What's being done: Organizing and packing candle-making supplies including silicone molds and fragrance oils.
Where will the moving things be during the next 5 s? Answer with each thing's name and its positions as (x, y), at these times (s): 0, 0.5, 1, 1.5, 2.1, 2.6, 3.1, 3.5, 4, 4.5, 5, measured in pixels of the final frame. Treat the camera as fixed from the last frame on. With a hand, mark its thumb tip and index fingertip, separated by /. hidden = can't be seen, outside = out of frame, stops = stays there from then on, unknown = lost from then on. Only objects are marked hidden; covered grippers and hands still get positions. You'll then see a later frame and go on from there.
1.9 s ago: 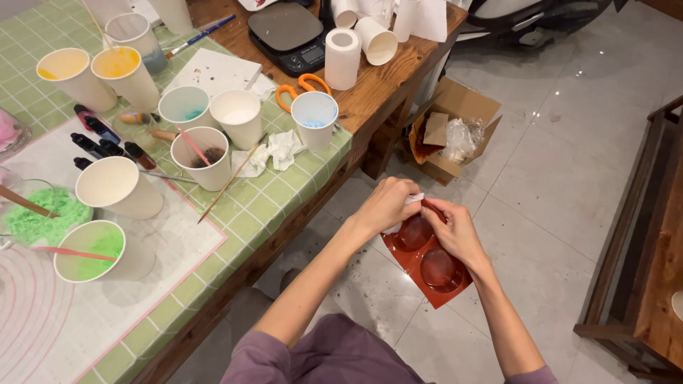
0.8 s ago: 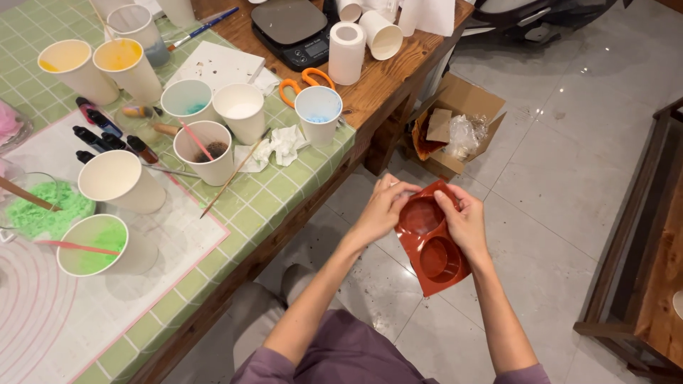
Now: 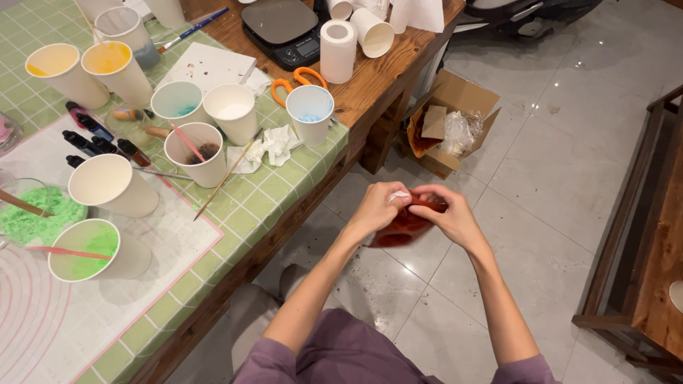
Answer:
red two-cavity silicone mold: (408, 222) (385, 225) (387, 223) (385, 222) (416, 192) (409, 179) (407, 179) (408, 178) (415, 200) (390, 203) (391, 198)
crumpled white wipe: (398, 196) (358, 164) (357, 184) (373, 189) (321, 181) (362, 181) (361, 172) (367, 167) (346, 150) (428, 146) (418, 137)
left hand: (408, 197)/(407, 197) (353, 135)/(367, 153) (356, 187)/(358, 176) (387, 192)/(380, 192) (312, 159)/(328, 164) (366, 177)/(365, 163) (360, 173)/(359, 166) (360, 172)/(363, 157) (344, 133)/(354, 126) (426, 135)/(418, 138) (401, 197)/(398, 161)
right hand: (414, 207)/(413, 195) (413, 194)/(409, 191) (417, 193)/(412, 191) (414, 190)/(409, 186) (462, 166)/(455, 159) (458, 160)/(453, 154) (455, 165)/(449, 159) (457, 164)/(451, 159) (456, 166)/(447, 157) (424, 157)/(414, 149) (422, 149)/(412, 136)

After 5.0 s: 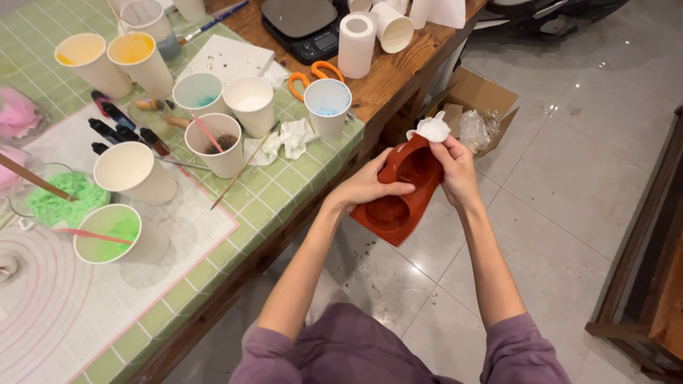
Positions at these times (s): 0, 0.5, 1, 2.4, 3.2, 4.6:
red two-cavity silicone mold: (401, 190) (365, 156) (355, 164) (374, 160) (369, 156) (382, 175)
crumpled white wipe: (431, 129) (434, 169) (372, 182) (389, 184) (437, 172) (413, 190)
left hand: (411, 190)/(410, 153) (365, 146)/(337, 138) (348, 165)/(333, 164) (377, 174)/(340, 154) (376, 173)/(332, 160) (393, 178)/(364, 173)
right hand: (435, 141)/(425, 128) (433, 170)/(437, 155) (383, 184)/(380, 181) (397, 188)/(395, 172) (440, 172)/(439, 168) (399, 184)/(408, 188)

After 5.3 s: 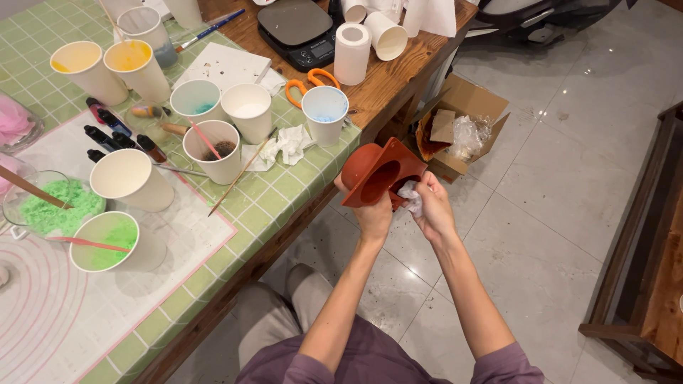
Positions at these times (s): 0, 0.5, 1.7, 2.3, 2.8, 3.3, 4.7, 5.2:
red two-cavity silicone mold: (382, 176) (370, 169) (375, 167) (382, 165) (368, 159) (402, 152) (407, 167) (407, 170)
crumpled white wipe: (411, 197) (423, 197) (416, 198) (407, 205) (431, 194) (430, 192) (404, 189) (406, 192)
left hand: (384, 177)/(358, 167) (376, 172)/(346, 164) (378, 173)/(358, 161) (387, 171)/(367, 161) (375, 169)/(370, 161) (381, 165)/(353, 145) (390, 176)/(380, 153) (393, 179)/(385, 156)
right hand: (415, 182)/(422, 187) (430, 182)/(422, 183) (416, 197)/(412, 183) (402, 202)/(401, 198) (432, 199)/(424, 172) (435, 182)/(430, 180) (408, 190)/(405, 178) (409, 192)/(410, 178)

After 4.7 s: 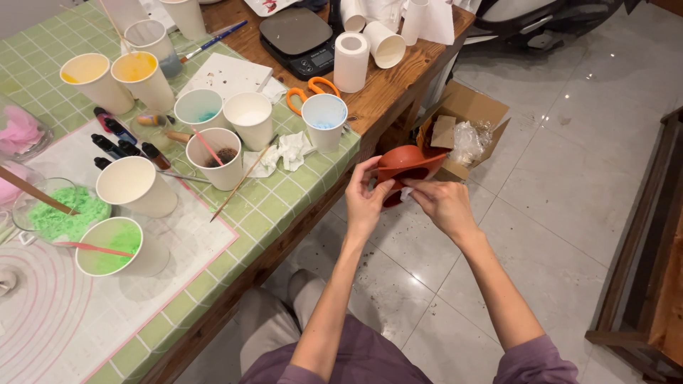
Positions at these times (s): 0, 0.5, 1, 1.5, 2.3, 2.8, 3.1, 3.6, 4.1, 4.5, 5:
red two-cavity silicone mold: (410, 171) (409, 174) (409, 182) (399, 185) (380, 194) (397, 195) (395, 192) (410, 196) (406, 200) stops
crumpled white wipe: (407, 193) (409, 196) (412, 200) (407, 208) (453, 186) hidden hidden hidden hidden hidden hidden
left hand: (393, 180)/(383, 157) (396, 184)/(388, 160) (395, 186)/(387, 164) (385, 183)/(375, 161) (351, 162)/(358, 170) (387, 168)/(376, 158) (378, 166)/(373, 151) (347, 158)/(352, 144) (395, 181)/(400, 171) (387, 176)/(393, 173) (362, 167)/(392, 177)
right hand: (411, 194)/(408, 182) (412, 196)/(413, 182) (410, 198)/(410, 187) (404, 205)/(406, 199) (453, 173)/(444, 154) (410, 180)/(415, 152) (406, 181)/(409, 157) (426, 180)/(427, 164) (421, 185)/(423, 161) (413, 193)/(418, 166) (415, 189)/(421, 161)

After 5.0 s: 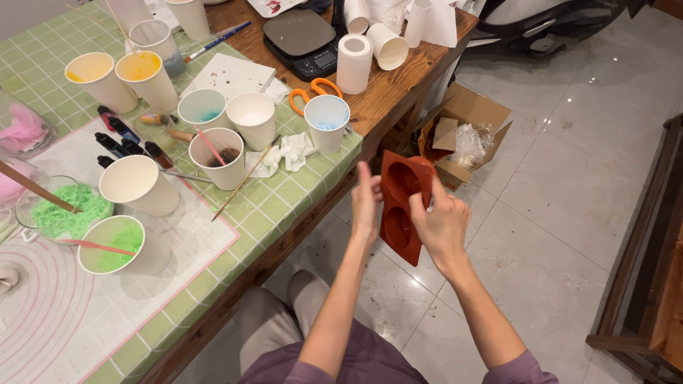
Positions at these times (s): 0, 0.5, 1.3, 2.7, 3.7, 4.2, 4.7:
red two-cavity silicone mold: (404, 205) (402, 208) (405, 214) (403, 202) (390, 223) (406, 224) (426, 196)
crumpled white wipe: hidden hidden hidden (358, 187) (368, 197) (394, 187) (368, 207)
left hand: (364, 170)/(394, 180) (396, 180)/(387, 169) (398, 212)/(407, 202) (342, 174)/(366, 165) (357, 182)/(362, 182) (386, 188)/(386, 185) (356, 216)/(368, 204)
right hand: (417, 192)/(422, 165) (415, 194)/(419, 167) (420, 193)/(416, 177) (426, 184)/(423, 167) (404, 201)/(402, 179) (411, 192)/(411, 176) (432, 176)/(433, 161)

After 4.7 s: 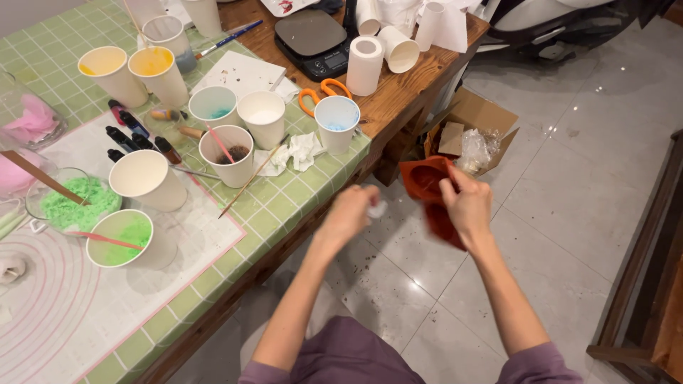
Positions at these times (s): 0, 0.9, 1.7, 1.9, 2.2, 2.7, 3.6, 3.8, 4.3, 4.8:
red two-cavity silicone mold: (435, 198) (457, 193) (465, 201) (451, 191) (406, 155) (357, 27) outside outside outside outside
crumpled white wipe: (376, 207) (354, 184) (389, 180) (365, 176) (366, 154) (339, 102) hidden hidden (129, 38) (162, 34)
left hand: (364, 216)/(376, 205) (358, 185)/(363, 174) (373, 191)/(390, 183) (359, 171)/(361, 158) (337, 128)/(338, 116) (265, 32)/(282, 11) outside outside outside outside
right hand: (442, 179)/(444, 163) (474, 171)/(467, 165) (449, 177)/(446, 178) (437, 156)/(428, 149) (389, 125)/(372, 103) outside outside outside outside (4, 47)/(41, 60)

